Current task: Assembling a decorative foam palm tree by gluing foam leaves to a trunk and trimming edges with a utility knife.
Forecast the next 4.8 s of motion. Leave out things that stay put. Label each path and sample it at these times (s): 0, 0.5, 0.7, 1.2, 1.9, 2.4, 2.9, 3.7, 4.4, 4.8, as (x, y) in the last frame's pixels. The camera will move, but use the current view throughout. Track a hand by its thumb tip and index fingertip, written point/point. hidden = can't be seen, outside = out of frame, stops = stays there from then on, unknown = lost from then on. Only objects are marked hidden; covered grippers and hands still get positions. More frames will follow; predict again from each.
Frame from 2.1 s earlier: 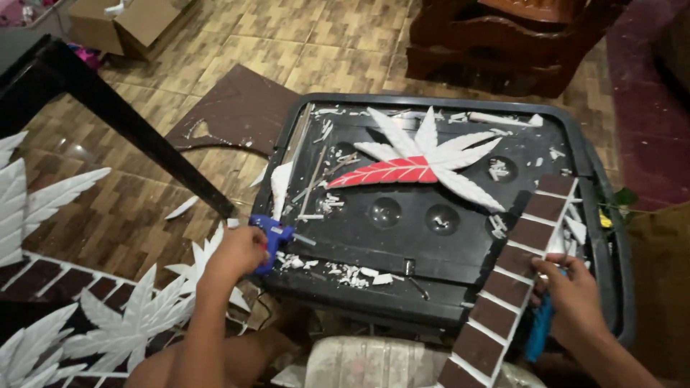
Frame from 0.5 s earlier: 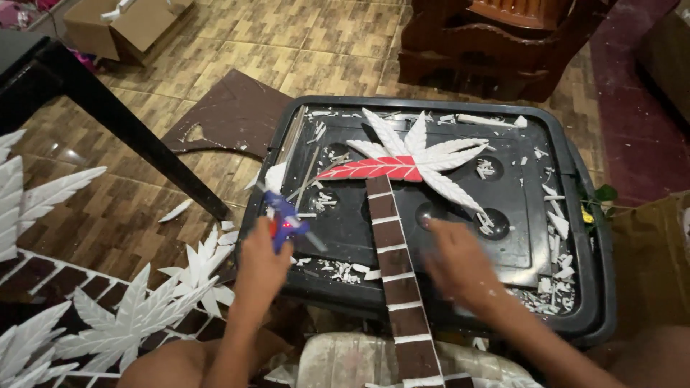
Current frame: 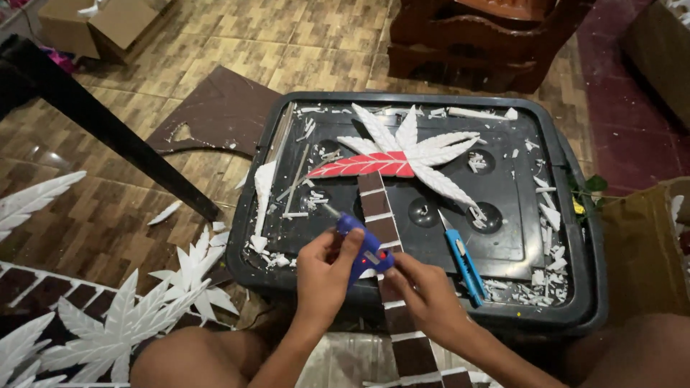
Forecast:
blue hot glue gun: (362, 246) (359, 240) (359, 239) (362, 241) (363, 244) (357, 234) (355, 230) (339, 208) (350, 216) (356, 214)
translucent glue stick: (347, 248) (398, 260) (398, 259) hidden hidden (404, 263) (400, 270) (401, 269) (406, 266) (411, 266)
left hand: (359, 236)/(365, 240) (363, 244)/(366, 243) (364, 245)/(369, 245) (371, 252)/(374, 251) (374, 258)/(376, 252) (359, 241)/(364, 240) (353, 232)/(363, 236) (327, 201)/(338, 201) (344, 210)/(356, 215) (357, 220)/(361, 218)
right hand: (390, 273)/(379, 269) (398, 270)/(393, 264) (401, 269)/(395, 259) (403, 269)/(393, 278) (402, 267)/(397, 284) (408, 279)/(399, 265) (411, 283)/(403, 294) (425, 295)/(412, 294) (427, 291)/(415, 291) (427, 289)/(415, 290)

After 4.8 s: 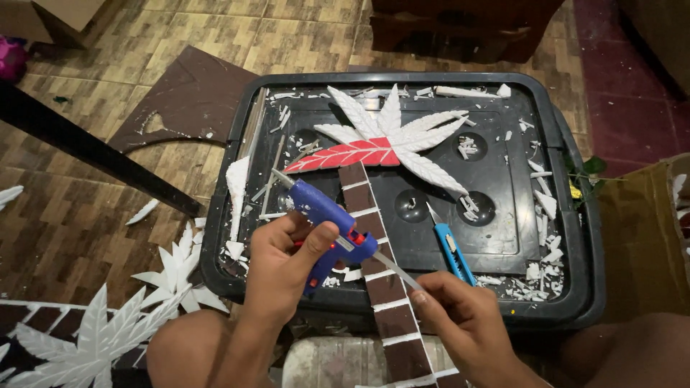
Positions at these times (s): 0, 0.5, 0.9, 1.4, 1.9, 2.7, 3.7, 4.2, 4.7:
blue hot glue gun: (332, 221) (333, 218) (347, 221) (365, 228) (369, 229) (366, 229) (378, 244) (376, 245) (325, 224)
translucent glue stick: (399, 273) (396, 267) (403, 270) (413, 273) (420, 271) (420, 273) (422, 278) (400, 269) (377, 260)
left hand: (332, 230)/(339, 223) (332, 221)/(338, 224) (347, 228)/(351, 229) (370, 240)/(372, 237) (373, 239)/(377, 234) (368, 238)/(374, 233) (383, 257)/(384, 249) (386, 262)/(385, 252) (330, 226)/(332, 223)
right hand: (417, 299)/(404, 299) (417, 300)/(413, 283) (420, 299)/(417, 282) (426, 296)/(418, 285) (438, 285)/(421, 298) (433, 292)/(418, 289) (433, 283)/(433, 303) (430, 270)/(432, 296) (426, 255)/(410, 240)

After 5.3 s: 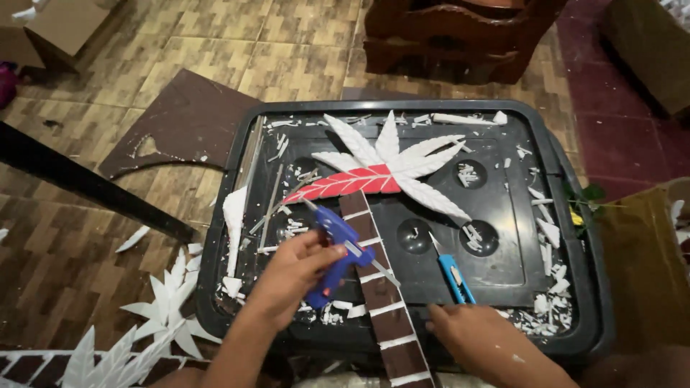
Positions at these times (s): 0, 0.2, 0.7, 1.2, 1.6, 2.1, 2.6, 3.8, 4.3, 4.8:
blue hot glue gun: (341, 244) (350, 247) (360, 254) (360, 263) (362, 271) (380, 270) (377, 239) (409, 253) (411, 270) (420, 286)
translucent glue stick: (386, 274) (394, 277) (403, 288) (404, 302) (401, 311) (418, 299) (429, 256) (460, 274) (473, 286) (479, 292)
left hand: (340, 250)/(346, 245) (343, 249)/(355, 247) (352, 256)/(364, 260) (350, 262)/(362, 267) (353, 274)/(364, 280) (367, 287)/(383, 271) (368, 260)/(374, 236) (357, 252)/(367, 256) (310, 229)/(319, 230) (336, 241)/(345, 241)
right hand: (434, 333)/(443, 327) (429, 342)/(436, 329) (428, 345)/(433, 325) (429, 341)/(434, 324) (431, 338)/(434, 325) (419, 325)/(430, 303) (409, 274)/(392, 267) (410, 261)/(395, 252) (431, 260)/(397, 267) (446, 254)/(403, 282)

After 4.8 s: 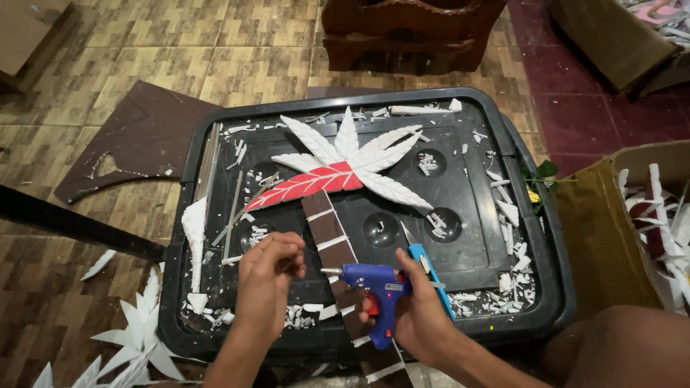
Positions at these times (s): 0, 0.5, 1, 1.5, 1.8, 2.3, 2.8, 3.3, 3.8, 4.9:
blue hot glue gun: (379, 286) (397, 299) (401, 304) (402, 304) (403, 303) (402, 299) (398, 297) (397, 295) (405, 301) (390, 287)
left hand: (291, 249)/(300, 249) (301, 250)/(312, 253) (304, 249)/(314, 254) (306, 250)/(317, 255) (318, 256)/(326, 261) (381, 306)/(383, 309) (380, 298)/(379, 302) (378, 297)/(380, 300) (387, 304)/(384, 313) (368, 288)/(372, 293)
right hand: (401, 251)/(363, 283) (408, 251)/(377, 289) (410, 251)/(390, 298) (411, 251)/(392, 298) (412, 251)/(391, 295) (414, 250)/(384, 285) (414, 252)/(383, 283) (415, 251)/(385, 276) (414, 252)/(392, 295) (418, 251)/(363, 276)

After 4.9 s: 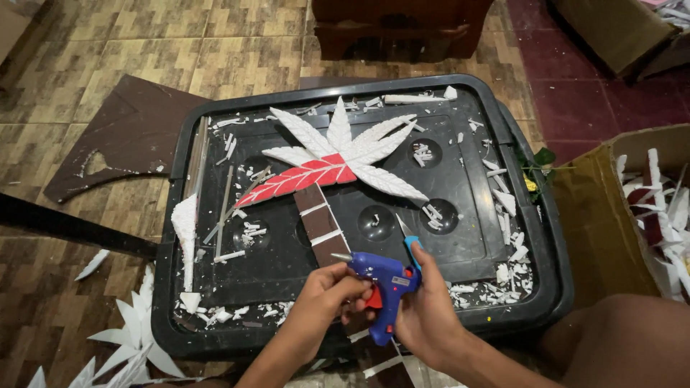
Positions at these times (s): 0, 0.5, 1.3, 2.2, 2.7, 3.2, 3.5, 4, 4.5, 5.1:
blue hot glue gun: (386, 281) (373, 274) (381, 282) (398, 300) (394, 304) (392, 304) (392, 305) (390, 310) (381, 323) (381, 326)
brown foam trunk with white stripes: (334, 259) (334, 259) (334, 259) (334, 259) (340, 286) (335, 280) (320, 271) (310, 265) (307, 265) (313, 268)
translucent glue stick: hidden (437, 289) (436, 310) (455, 334) (450, 336) (450, 334) (449, 336) (446, 340) (439, 350) (440, 350)
left hand: (364, 283)/(368, 288) (357, 294)/(359, 284) (359, 297)/(365, 288) (319, 244)/(294, 226) (328, 245)/(300, 230) (321, 235)/(318, 234) (302, 223)/(301, 223) (287, 215)/(290, 214) (294, 213)/(292, 212) (296, 216)/(293, 207)
right hand: (414, 244)/(358, 271) (391, 266)/(361, 271) (363, 308)/(352, 279) (368, 321)/(368, 319) (363, 323)/(361, 339) (362, 332)/(368, 336) (363, 334)/(369, 341) (360, 343)/(368, 348) (351, 368)/(378, 362) (349, 370)/(375, 369)

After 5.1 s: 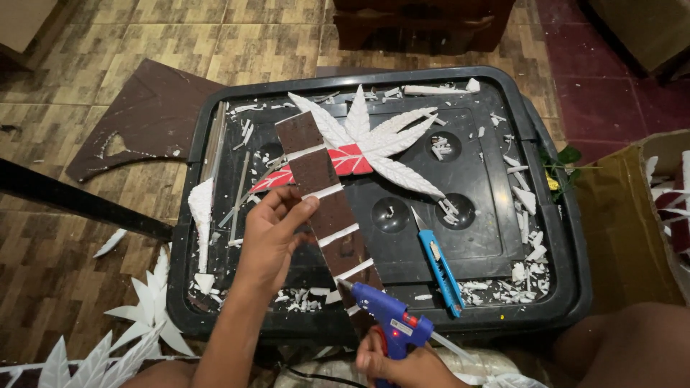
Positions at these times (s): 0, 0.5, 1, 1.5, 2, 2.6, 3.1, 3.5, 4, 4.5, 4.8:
blue hot glue gun: (392, 320) (401, 313) (409, 308) (410, 309) (410, 302) (413, 304) (411, 310) (416, 307) (415, 312) (420, 305) (421, 301)
brown foam trunk with white stripes: (346, 253) (348, 250) (342, 238) (331, 257) (342, 249) (344, 247) hidden (329, 252) hidden hidden hidden
translucent glue stick: (452, 348) (463, 345) (469, 345) (469, 348) (469, 337) (473, 342) (474, 347) (478, 347) (476, 350) (479, 346) (481, 343)
left hand: (312, 206)/(309, 196) (301, 203)/(301, 194) (281, 198)/(276, 190) (245, 188)/(241, 179) (278, 200)/(271, 185) (321, 231)/(318, 204) (307, 223)/(307, 200) (324, 232)/(322, 202) (310, 226)/(309, 197) (317, 230)/(318, 203) (321, 233)/(321, 205)
right hand: (359, 361)/(385, 362) (367, 349)/(388, 356) (374, 340)/(388, 340) (372, 339)/(382, 340) (369, 337)/(378, 334) (372, 338)/(385, 339) (372, 350)/(388, 346) (372, 348)/(381, 344) (374, 349)/(387, 344) (375, 342)/(383, 341) (376, 332)/(383, 331)

